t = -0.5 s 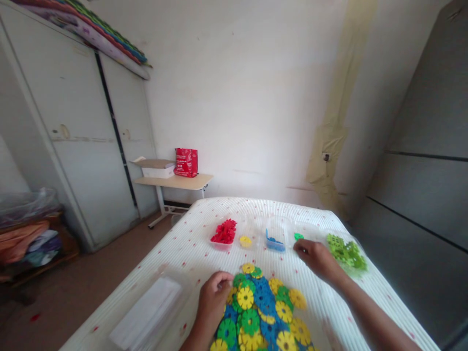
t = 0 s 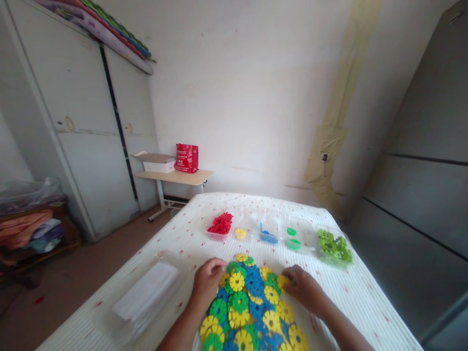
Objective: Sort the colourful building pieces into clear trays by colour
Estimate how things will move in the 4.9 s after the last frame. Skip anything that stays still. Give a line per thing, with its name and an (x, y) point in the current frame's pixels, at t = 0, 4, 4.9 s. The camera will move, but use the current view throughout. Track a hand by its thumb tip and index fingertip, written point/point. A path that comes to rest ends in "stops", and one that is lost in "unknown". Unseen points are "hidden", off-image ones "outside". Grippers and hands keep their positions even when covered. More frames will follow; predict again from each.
yellow flower-shaped discs: (282, 282) hidden (230, 257)

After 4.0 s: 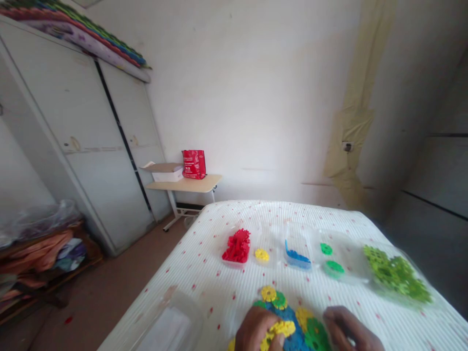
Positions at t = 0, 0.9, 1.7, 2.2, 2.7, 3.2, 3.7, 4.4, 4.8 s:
yellow flower-shaped discs: hidden (254, 290) (262, 241) (272, 259) stops
pile of mixed colourful discs: (289, 324) (289, 324) (289, 324) (289, 324) (289, 324) outside outside stops

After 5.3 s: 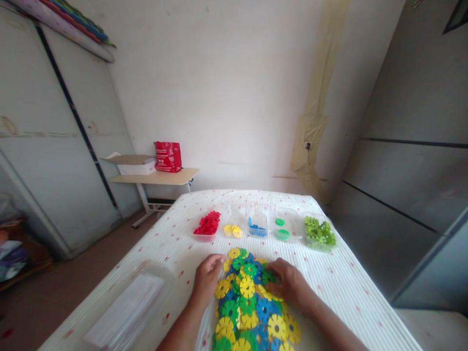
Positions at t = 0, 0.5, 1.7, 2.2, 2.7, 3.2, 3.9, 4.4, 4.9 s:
blue flower-shaped discs: (291, 296) (291, 297) (291, 297) (291, 297) (291, 297) (291, 297) (291, 294) (293, 297) (278, 274)
green flower-shaped disc: (270, 277) (269, 270) (270, 267) (272, 268) (287, 217) (286, 228) stops
left hand: (225, 258)/(227, 259) (224, 258)/(227, 258) (225, 258)/(227, 259) (225, 258)/(227, 260) (224, 257)/(227, 259) (224, 258)/(227, 259) (224, 258)/(227, 259) (224, 258)/(227, 259) (234, 270)/(240, 265)
right hand: (271, 286)/(266, 273) (279, 277)/(278, 274) (277, 273)/(271, 267) (277, 272)/(279, 269) (286, 212)/(286, 214) (287, 220)/(286, 222) (302, 297)/(288, 288) (305, 301)/(295, 295) (283, 284)/(286, 276)

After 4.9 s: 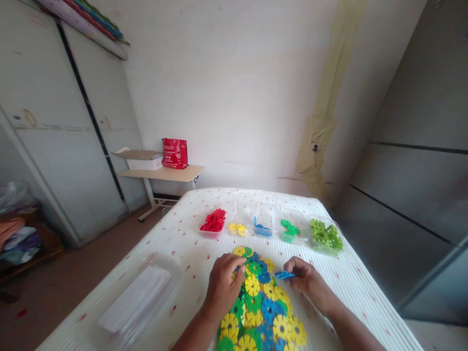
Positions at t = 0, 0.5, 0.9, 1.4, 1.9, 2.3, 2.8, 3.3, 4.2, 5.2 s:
blue flower-shaped discs: (284, 275) (269, 289) (262, 276) (261, 215) (263, 220) (263, 220) (263, 220) (263, 220) hidden hidden
yellow flower-shaped disc: (268, 265) (268, 265) (268, 265) (268, 265) (268, 265) (268, 265) (269, 264) (271, 262) (246, 218) (241, 223)
left hand: (240, 268)/(247, 263) (262, 292)/(266, 289) (254, 280)/(257, 283) (259, 219)/(255, 213) (230, 256)/(234, 256) (224, 258)/(228, 257) stops
right hand: (289, 285)/(292, 277) (270, 295)/(277, 288) (280, 273)/(281, 270) (286, 268)/(284, 268) (285, 270)/(281, 270) (282, 268)/(276, 262) (272, 268)/(261, 257) (276, 263)/(273, 266) (249, 221)/(250, 214) (256, 270)/(256, 264)

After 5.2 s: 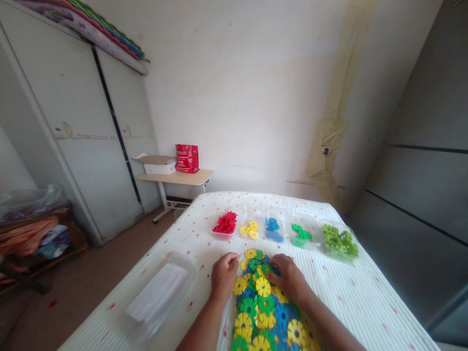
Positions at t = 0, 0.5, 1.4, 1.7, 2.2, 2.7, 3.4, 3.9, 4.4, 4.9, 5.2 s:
green flower-shaped disc: (268, 268) (269, 259) (260, 256) (269, 257) (291, 273) (304, 233) (304, 233) hidden hidden hidden hidden
left hand: (236, 259)/(240, 258) (236, 259)/(240, 258) (235, 260)/(241, 257) (235, 259)/(240, 258) (236, 259)/(240, 259) (237, 259)/(239, 258) (238, 258)/(241, 260) (255, 269)/(256, 261) (257, 274)/(257, 261) (251, 272)/(255, 260) (253, 270)/(255, 262)
right hand: (268, 272)/(268, 267) (272, 262)/(273, 260) (263, 259)/(262, 253) (270, 257)/(275, 254) (296, 276)/(291, 269) (313, 234)/(310, 228) (316, 270)/(311, 273) stops

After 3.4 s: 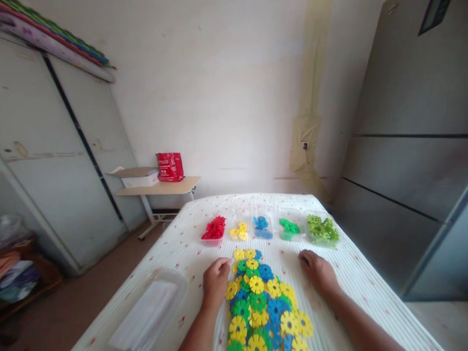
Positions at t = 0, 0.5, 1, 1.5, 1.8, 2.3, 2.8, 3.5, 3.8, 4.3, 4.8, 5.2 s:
green flower-shaped disc: (252, 274) (246, 272) (249, 269) (246, 269) (247, 269) (260, 274) (285, 246) (291, 226) (291, 226) hidden hidden hidden
pile of mixed colourful discs: (263, 303) (263, 303) (263, 303) (263, 303) (263, 303) (263, 303) (263, 303) (263, 303) (265, 308) (268, 294) stops
left hand: (228, 262)/(232, 263) (246, 269)/(247, 261) (249, 274)/(248, 261) (242, 273)/(246, 261) (244, 271)/(245, 263) (255, 275)/(252, 261) (240, 264)/(241, 262) (241, 266)/(240, 261) outside/(255, 299) (266, 315)/(262, 274) (235, 277)/(236, 270) (235, 277)/(234, 272)
right hand: (304, 260)/(300, 263) (304, 259)/(300, 263) (304, 260)/(300, 263) (304, 261)/(300, 262) (304, 260)/(300, 263) (270, 275)/(268, 271) (282, 241)/(285, 246) (293, 312)/(282, 275) outside/(284, 309) (301, 296)/(292, 270) (300, 268)/(291, 261) (296, 271)/(292, 263)

